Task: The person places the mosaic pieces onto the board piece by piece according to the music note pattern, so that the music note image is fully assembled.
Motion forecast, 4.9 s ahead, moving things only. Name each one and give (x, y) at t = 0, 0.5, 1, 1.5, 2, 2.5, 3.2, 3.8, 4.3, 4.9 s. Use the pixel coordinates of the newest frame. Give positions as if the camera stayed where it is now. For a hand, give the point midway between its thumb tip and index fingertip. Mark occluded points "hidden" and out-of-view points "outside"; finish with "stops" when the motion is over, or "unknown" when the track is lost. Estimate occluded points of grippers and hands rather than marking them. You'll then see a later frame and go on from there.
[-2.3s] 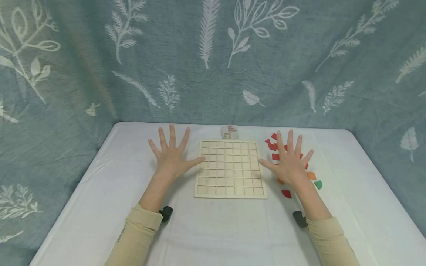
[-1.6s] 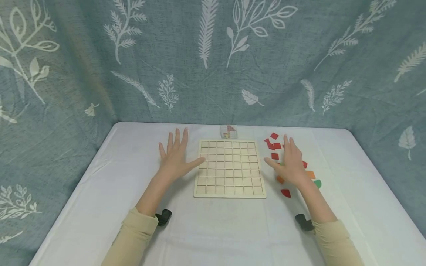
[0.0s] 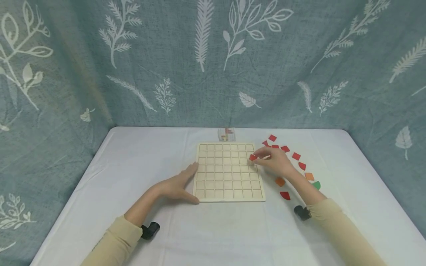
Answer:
red square tile: (253, 157) (230, 151) (228, 148) stops
red triangle tile: (267, 147) (267, 147) (267, 147) (267, 147) (267, 147) (268, 147) (254, 144) (234, 148) stops
right hand: (244, 157) (221, 151) (220, 149) (220, 147) (250, 143) (259, 147) (245, 146) (226, 147) (225, 145) (253, 145)

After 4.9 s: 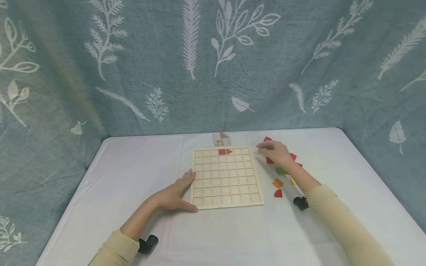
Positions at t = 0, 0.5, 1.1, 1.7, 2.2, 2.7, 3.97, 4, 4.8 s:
red square tile: (269, 160) (269, 160) (257, 155) (225, 158) stops
red square tile: (293, 157) (293, 157) (293, 157) (293, 157) (293, 157) (293, 157) (291, 156) (291, 156) (237, 157)
right hand: (248, 149) (259, 159) (247, 156) (217, 159) (215, 159) (216, 158) (281, 156) (281, 156) (229, 157)

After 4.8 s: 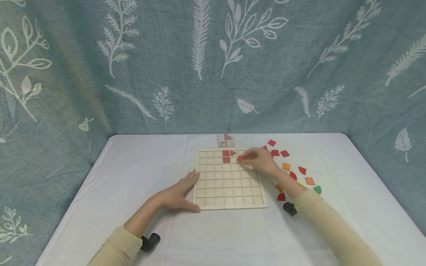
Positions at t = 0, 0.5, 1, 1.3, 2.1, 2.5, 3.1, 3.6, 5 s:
red triangle tile: (270, 155) (270, 155) (270, 155) (270, 155) (267, 155) (250, 157) (242, 158) stops
right hand: (233, 159) (226, 159) (241, 153) (260, 154) (257, 154) (240, 157) (231, 159) (233, 159) (267, 152)

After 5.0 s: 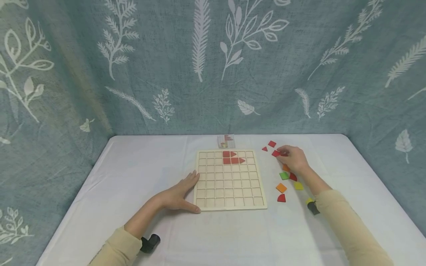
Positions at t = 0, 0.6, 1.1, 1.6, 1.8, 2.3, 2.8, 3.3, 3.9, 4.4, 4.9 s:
red square tile: (276, 154) (244, 161) (230, 169) stops
red square tile: (285, 157) (285, 157) (285, 157) (285, 157) (285, 157) (285, 157) (283, 156) (268, 156) (236, 169) stops
right hand: (267, 153) (236, 160) (221, 169) (219, 168) (224, 164) (265, 155) (274, 156) (259, 157) (229, 169) (228, 169) (231, 167)

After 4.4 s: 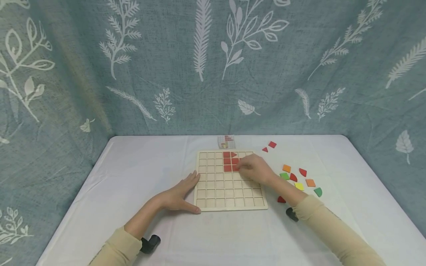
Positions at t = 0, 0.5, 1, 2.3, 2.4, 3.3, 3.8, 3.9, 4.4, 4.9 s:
red square tile: (272, 144) (272, 144) (272, 144) (272, 144) (272, 144) (246, 168) stops
right hand: (229, 167) (232, 166) (266, 163) (264, 144) (263, 144) (237, 168) (237, 166) (237, 166) (257, 149) (256, 150)

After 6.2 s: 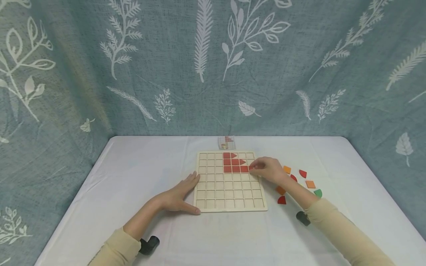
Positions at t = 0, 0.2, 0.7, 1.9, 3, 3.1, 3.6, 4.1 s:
orange square tile: (287, 170) (287, 170) hidden (250, 172) (227, 176) stops
right hand: (240, 168) (241, 168) (261, 162) (242, 171) (220, 176) (222, 176) (261, 174) (274, 176)

